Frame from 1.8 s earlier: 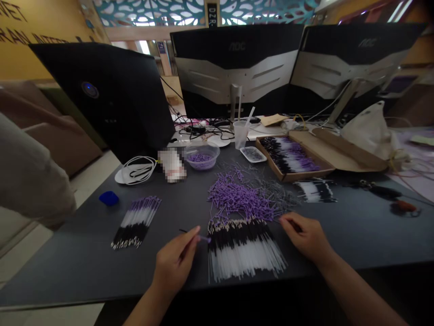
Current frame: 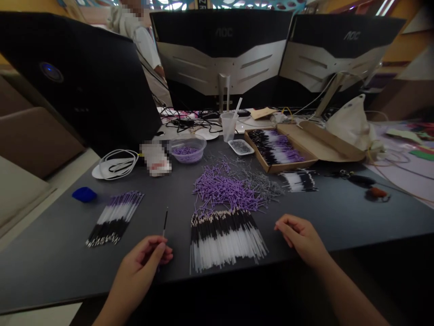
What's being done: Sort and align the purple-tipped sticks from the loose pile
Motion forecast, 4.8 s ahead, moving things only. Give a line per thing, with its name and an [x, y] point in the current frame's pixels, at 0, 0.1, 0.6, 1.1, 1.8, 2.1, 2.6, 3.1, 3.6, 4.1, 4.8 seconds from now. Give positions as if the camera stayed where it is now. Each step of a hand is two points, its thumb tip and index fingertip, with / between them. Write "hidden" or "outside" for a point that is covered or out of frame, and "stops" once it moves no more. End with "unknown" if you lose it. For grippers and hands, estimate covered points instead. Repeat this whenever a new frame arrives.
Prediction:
purple-tipped pen refill: [163, 235] [163, 236] [181, 208] hidden hidden hidden hidden hidden [200, 224] [207, 225] [212, 224]
left hand: [166, 242]/[164, 241] [166, 243]/[164, 241] [184, 216]/[182, 215] [196, 215]/[197, 214] [189, 220]/[189, 223] [188, 226]/[189, 227] [189, 224]/[190, 227] [192, 215]/[191, 216] [205, 223]/[209, 218] [208, 229]/[213, 222] [210, 232]/[215, 224]
right hand: [275, 220]/[277, 231] [275, 221]/[277, 231] [283, 196]/[280, 195] [281, 194]/[278, 195] [282, 197]/[281, 199] [282, 197]/[280, 202] [280, 193]/[276, 191] [277, 189]/[272, 188] [250, 206]/[250, 201] [248, 210]/[250, 206] [247, 217]/[249, 212]

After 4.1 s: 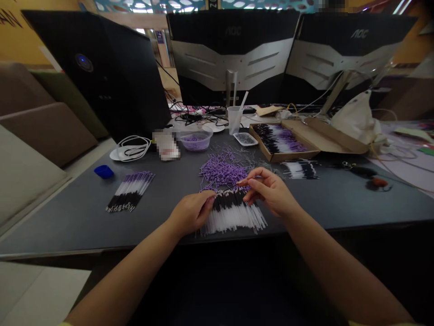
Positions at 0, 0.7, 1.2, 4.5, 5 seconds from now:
left hand: [212, 201]/[216, 196] [214, 204]/[218, 199] [215, 210]/[225, 200] unknown
right hand: [248, 180]/[250, 180] [247, 186]/[249, 185] [235, 204]/[231, 194] [251, 178]/[253, 180] [261, 172]/[263, 175]

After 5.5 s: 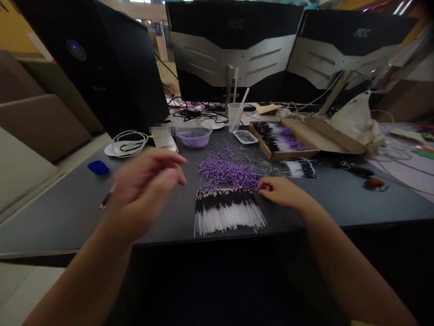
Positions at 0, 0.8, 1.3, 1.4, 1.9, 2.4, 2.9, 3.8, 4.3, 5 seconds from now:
clear pen refill with black ink: hidden [191, 214] [180, 200] [180, 200] [185, 208] [193, 216] [215, 223] [220, 229] [216, 225] [210, 208]
purple plastic tip: hidden hidden hidden [261, 177] [264, 173] [246, 189] [239, 197] [240, 203] [228, 219] [222, 209]
right hand: [263, 191]/[261, 192] [263, 193]/[263, 196] [261, 184]/[261, 186] [261, 178]/[259, 178] [265, 172]/[262, 170] [247, 189]/[248, 189] [242, 197]/[243, 197] [242, 202]/[244, 202] [229, 214]/[225, 214] [274, 184]/[271, 186]

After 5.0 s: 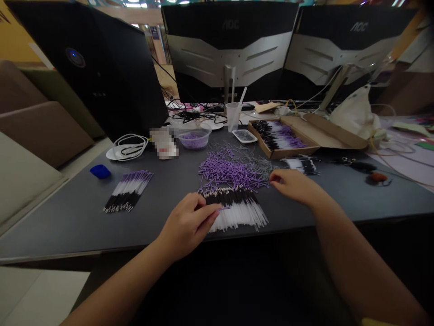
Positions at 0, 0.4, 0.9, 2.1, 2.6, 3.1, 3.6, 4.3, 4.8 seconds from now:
clear pen refill with black ink: [210, 208] [213, 211] [214, 205] hidden hidden hidden hidden hidden [223, 208]
purple plastic tip: [222, 208] [225, 231] hidden hidden hidden hidden hidden hidden hidden
left hand: [214, 215]/[221, 206] [212, 218]/[221, 207] [212, 214]/[224, 204] [221, 223]/[235, 212] [220, 223]/[233, 214] [218, 223]/[232, 211] [217, 222]/[231, 211] [218, 223]/[232, 212] [216, 218]/[228, 206]
right hand: [274, 182]/[272, 184] [269, 186]/[267, 187] [261, 177]/[257, 174] [242, 193]/[240, 192] [248, 193]/[245, 187] [250, 187]/[246, 187] [248, 188]/[240, 185] [239, 198]/[231, 197] [241, 197]/[239, 197]

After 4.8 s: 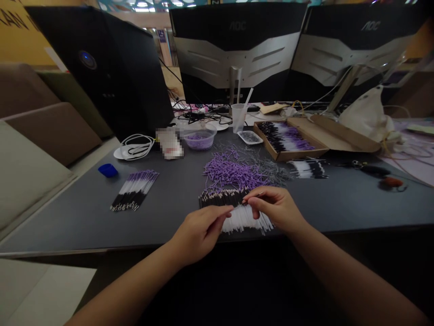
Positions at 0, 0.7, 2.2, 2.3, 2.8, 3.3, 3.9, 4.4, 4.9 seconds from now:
clear pen refill with black ink: [229, 210] [216, 196] [130, 177] hidden hidden hidden hidden hidden hidden
clear pen refill with black ink: hidden hidden hidden hidden hidden [195, 213] [190, 193] [189, 188] [198, 191]
purple plastic tip: hidden hidden hidden hidden hidden hidden hidden [264, 185] [250, 194]
left hand: [222, 220]/[234, 208] [201, 190]/[199, 188] [136, 172]/[138, 168] [136, 171]/[135, 167] [172, 187]/[169, 185] [197, 208]/[192, 212] [192, 196]/[193, 195] [196, 189]/[199, 183] [201, 194]/[202, 192]
right hand: [248, 200]/[245, 199] [240, 206]/[238, 206] [250, 192]/[251, 200] [250, 193]/[250, 200] [254, 189]/[253, 196] [257, 186]/[257, 193] [263, 192]/[262, 191] [263, 186]/[261, 184] [260, 197]/[248, 195]

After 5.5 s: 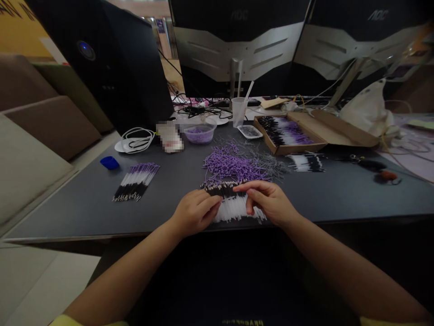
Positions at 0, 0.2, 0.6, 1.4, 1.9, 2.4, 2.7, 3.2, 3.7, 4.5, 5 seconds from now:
clear pen refill with black ink: [217, 202] [218, 205] [218, 205] [218, 204] [217, 202] [219, 206] [220, 211] [220, 212] [221, 210] [215, 201] [199, 186]
purple plastic tip: [237, 189] [233, 198] [236, 196] [236, 196] [237, 197] [242, 203] [241, 207] [241, 207] [235, 209] [235, 211] hidden
left hand: [217, 205]/[222, 200] [218, 209]/[223, 204] [218, 209]/[223, 203] [219, 208]/[224, 204] [217, 207]/[222, 202] [219, 209]/[220, 205] [221, 213]/[223, 210] [218, 214]/[219, 213] [222, 213]/[224, 209] [217, 208]/[225, 202] [199, 191]/[205, 185]
right hand: [245, 190]/[238, 189] [243, 197]/[237, 199] [246, 195]/[244, 194] [246, 196]/[242, 196] [244, 200]/[236, 198] [246, 206]/[239, 205] [247, 210]/[240, 210] [245, 210]/[240, 213] [239, 210]/[232, 210] [242, 216]/[240, 216] [247, 202]/[246, 201]

